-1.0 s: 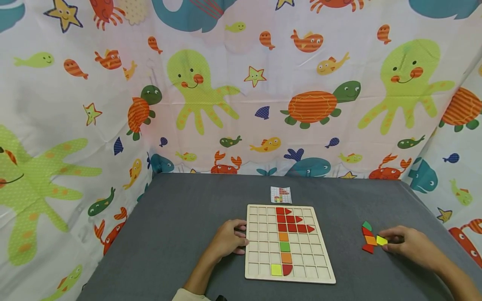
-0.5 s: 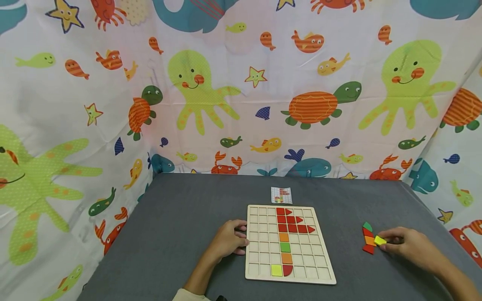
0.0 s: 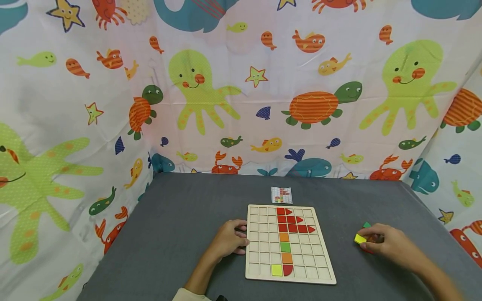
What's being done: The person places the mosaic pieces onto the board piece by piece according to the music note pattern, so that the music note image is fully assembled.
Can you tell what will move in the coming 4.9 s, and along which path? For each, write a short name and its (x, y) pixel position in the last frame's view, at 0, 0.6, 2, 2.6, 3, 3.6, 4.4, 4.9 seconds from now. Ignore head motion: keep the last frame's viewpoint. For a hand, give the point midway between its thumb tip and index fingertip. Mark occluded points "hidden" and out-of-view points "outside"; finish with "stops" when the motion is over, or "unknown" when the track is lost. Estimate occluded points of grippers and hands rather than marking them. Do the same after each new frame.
yellow square tile: (360, 239) (330, 240) (281, 251) (276, 257) stops
right hand: (358, 238) (327, 240) (280, 250) (275, 256) (275, 256) (279, 252) (309, 242) (334, 238)

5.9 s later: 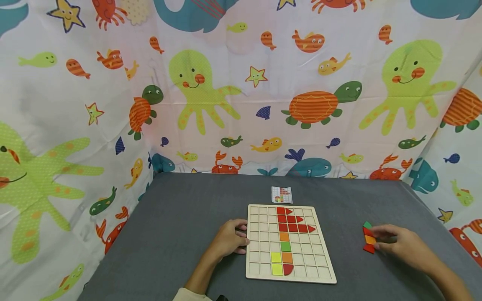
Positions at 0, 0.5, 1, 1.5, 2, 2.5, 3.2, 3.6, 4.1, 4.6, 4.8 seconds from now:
orange square tile: (371, 240) (371, 241) (371, 241) (370, 240) (350, 237) (321, 237) (293, 243) (283, 246) (273, 250) (267, 255) (266, 256)
right hand: (369, 236) (370, 237) (370, 240) (368, 239) (348, 236) (320, 236) (292, 241) (283, 245) (272, 250) (266, 254) (266, 255)

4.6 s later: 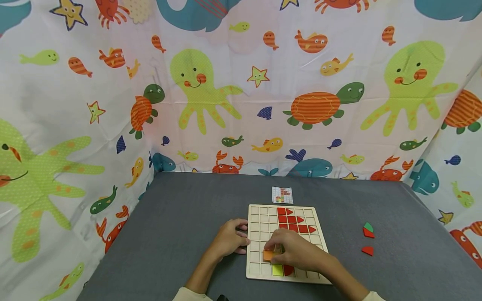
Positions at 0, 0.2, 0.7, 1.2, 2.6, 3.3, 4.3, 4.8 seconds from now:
right hand: (267, 254) (267, 255) (265, 256) (269, 251) (323, 220) (352, 219) (371, 225) (371, 227)

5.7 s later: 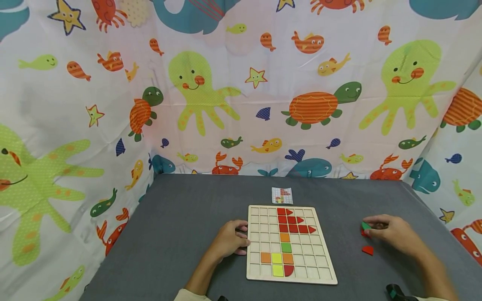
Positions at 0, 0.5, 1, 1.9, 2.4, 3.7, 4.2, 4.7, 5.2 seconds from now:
green quarter-circle tile: (366, 227) (348, 222) (324, 228) (292, 245) (280, 254) (267, 268) stops
right hand: (363, 225) (343, 221) (321, 227) (291, 243) (277, 253) (266, 269) (267, 267) (278, 256) (303, 248)

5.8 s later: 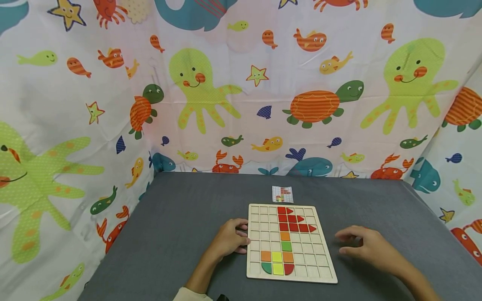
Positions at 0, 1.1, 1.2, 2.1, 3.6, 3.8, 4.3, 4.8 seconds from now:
red wedge-shaped tile: (369, 249) (369, 249) (369, 251) (363, 250) (288, 240) (282, 242) (275, 245) (274, 246)
right hand: (336, 242) (365, 247) (365, 248) (359, 249) (285, 241) (280, 242) (273, 245) (274, 246)

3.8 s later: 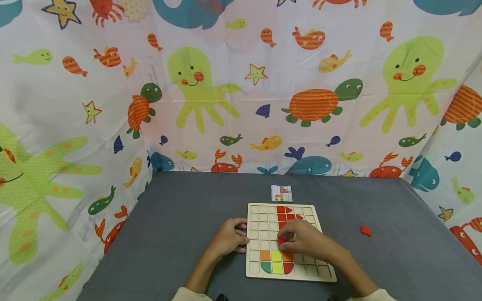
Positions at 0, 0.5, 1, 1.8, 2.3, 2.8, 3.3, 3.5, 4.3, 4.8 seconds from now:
right hand: (279, 242) (272, 244) (273, 245) (294, 235) (317, 233) (336, 230) (357, 229) (360, 228) (359, 228) (362, 232)

